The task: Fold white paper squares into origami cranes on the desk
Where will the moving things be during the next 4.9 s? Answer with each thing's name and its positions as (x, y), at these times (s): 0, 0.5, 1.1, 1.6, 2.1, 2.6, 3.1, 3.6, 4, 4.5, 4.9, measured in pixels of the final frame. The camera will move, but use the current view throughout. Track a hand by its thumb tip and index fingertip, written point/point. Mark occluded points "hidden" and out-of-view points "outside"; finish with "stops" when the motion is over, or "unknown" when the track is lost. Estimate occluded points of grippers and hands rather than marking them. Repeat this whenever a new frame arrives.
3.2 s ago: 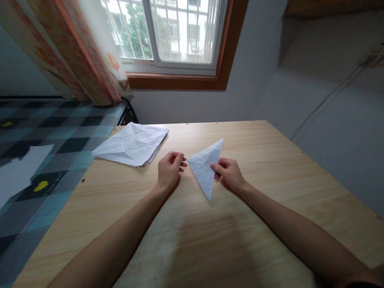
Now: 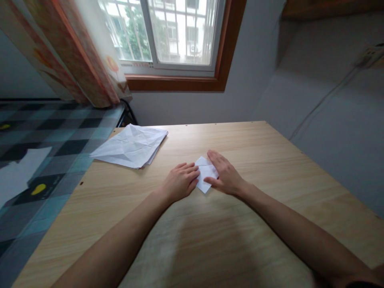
left hand: (198, 180)/(201, 176) (196, 180)/(200, 173) (197, 184)/(193, 185) (199, 188)/(198, 167) (195, 195)/(194, 165) (189, 179)/(189, 182) (189, 180)/(194, 180) (195, 187)/(194, 177) (194, 193)/(194, 180) (198, 193)/(195, 182) (198, 195)/(195, 181)
right hand: (203, 179)/(204, 157) (196, 188)/(200, 161) (214, 169)/(212, 155) (205, 180)/(203, 162) (209, 185)/(206, 167) (205, 180)/(209, 181) (207, 179)/(201, 181) (215, 175)/(203, 170) (214, 172)/(207, 174) (203, 182)/(199, 183) (211, 177)/(202, 177)

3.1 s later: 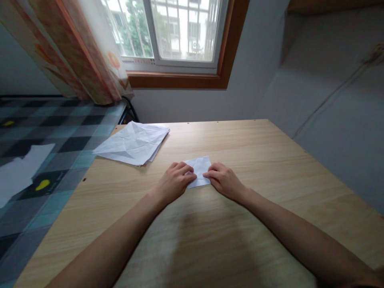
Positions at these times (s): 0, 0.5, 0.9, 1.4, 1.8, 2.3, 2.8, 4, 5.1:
left hand: (190, 178)/(195, 178) (196, 185)/(195, 175) (195, 191)/(196, 178) (200, 191)/(197, 180) (200, 193)/(196, 179) (202, 199)/(199, 161) (198, 188)/(190, 178) (188, 175)/(187, 180) (188, 184)/(194, 177)
right hand: (209, 177)/(203, 179) (217, 173)/(204, 168) (215, 171)/(209, 172) (205, 180)/(200, 181) (212, 176)/(204, 176) (207, 189)/(209, 180) (212, 179)/(212, 178) (204, 183)/(200, 180) (204, 181)/(202, 182)

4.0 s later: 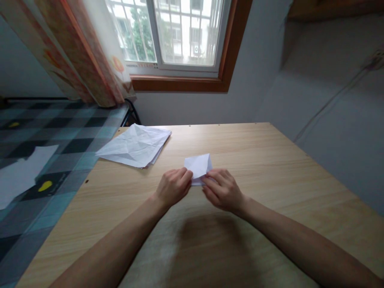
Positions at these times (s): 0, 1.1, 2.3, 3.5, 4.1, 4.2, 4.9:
left hand: (190, 177)/(189, 182) (189, 187)/(196, 180) (190, 172)/(191, 151) (197, 179)/(198, 176) (194, 186)/(198, 184) (193, 188)/(202, 183) (199, 189)/(198, 189)

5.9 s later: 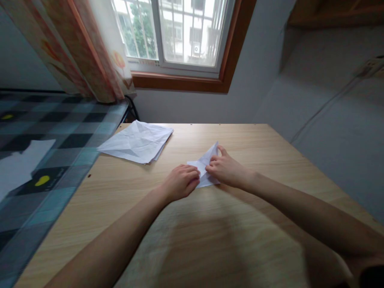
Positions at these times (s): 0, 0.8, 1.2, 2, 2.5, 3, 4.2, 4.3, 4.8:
left hand: (199, 181)/(199, 182) (201, 186)/(206, 181) (200, 187)/(205, 178) (193, 176)/(196, 164) (199, 182)/(197, 174) (200, 183)/(197, 173) (194, 171)/(193, 156) (198, 179)/(201, 164) (197, 184)/(200, 173)
right hand: (211, 172)/(211, 173) (204, 172)/(201, 157) (207, 157)/(207, 145) (214, 166)/(206, 166) (201, 184)/(199, 165) (212, 163)/(210, 155) (209, 172)/(204, 157) (212, 171)/(203, 159) (208, 174)/(200, 165)

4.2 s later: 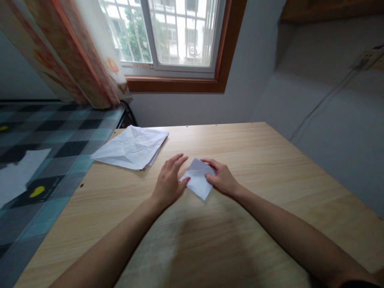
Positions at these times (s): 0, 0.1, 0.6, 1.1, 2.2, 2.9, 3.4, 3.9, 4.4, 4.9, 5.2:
folded white origami paper: (198, 178) (199, 178) (196, 173) (195, 168) (200, 175) (196, 176) (195, 175) (196, 176) (194, 180) (197, 176) (198, 175)
left hand: (189, 176)/(188, 161) (193, 184)/(196, 169) (194, 189)/(197, 178) (192, 182)/(188, 182) (187, 179)/(192, 182) (190, 183)/(195, 180) (191, 185)/(195, 180) (191, 184)/(195, 174) (180, 180)/(191, 172) (191, 184)/(186, 178) (182, 179)/(181, 181)
right hand: (205, 176)/(200, 161) (208, 175)/(199, 163) (205, 178)/(196, 169) (203, 182)/(205, 179) (216, 168)/(207, 155) (202, 179)/(204, 182) (198, 186)/(197, 189) (201, 180)/(201, 179) (197, 197)/(204, 187) (210, 172)/(209, 176) (211, 172)/(211, 178)

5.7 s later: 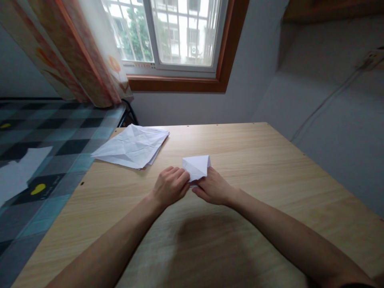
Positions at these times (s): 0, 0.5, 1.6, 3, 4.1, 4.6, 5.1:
left hand: (190, 180)/(185, 185) (187, 182)/(196, 177) (189, 178)/(189, 178) (185, 170)/(186, 154) (183, 162)/(175, 170) (191, 175)/(195, 174) (188, 182)/(198, 183)
right hand: (193, 189)/(191, 183) (197, 185)/(193, 181) (202, 179)/(204, 183) (204, 176)/(196, 174) (191, 200)/(186, 191) (197, 195)/(187, 196) (202, 184)/(202, 184)

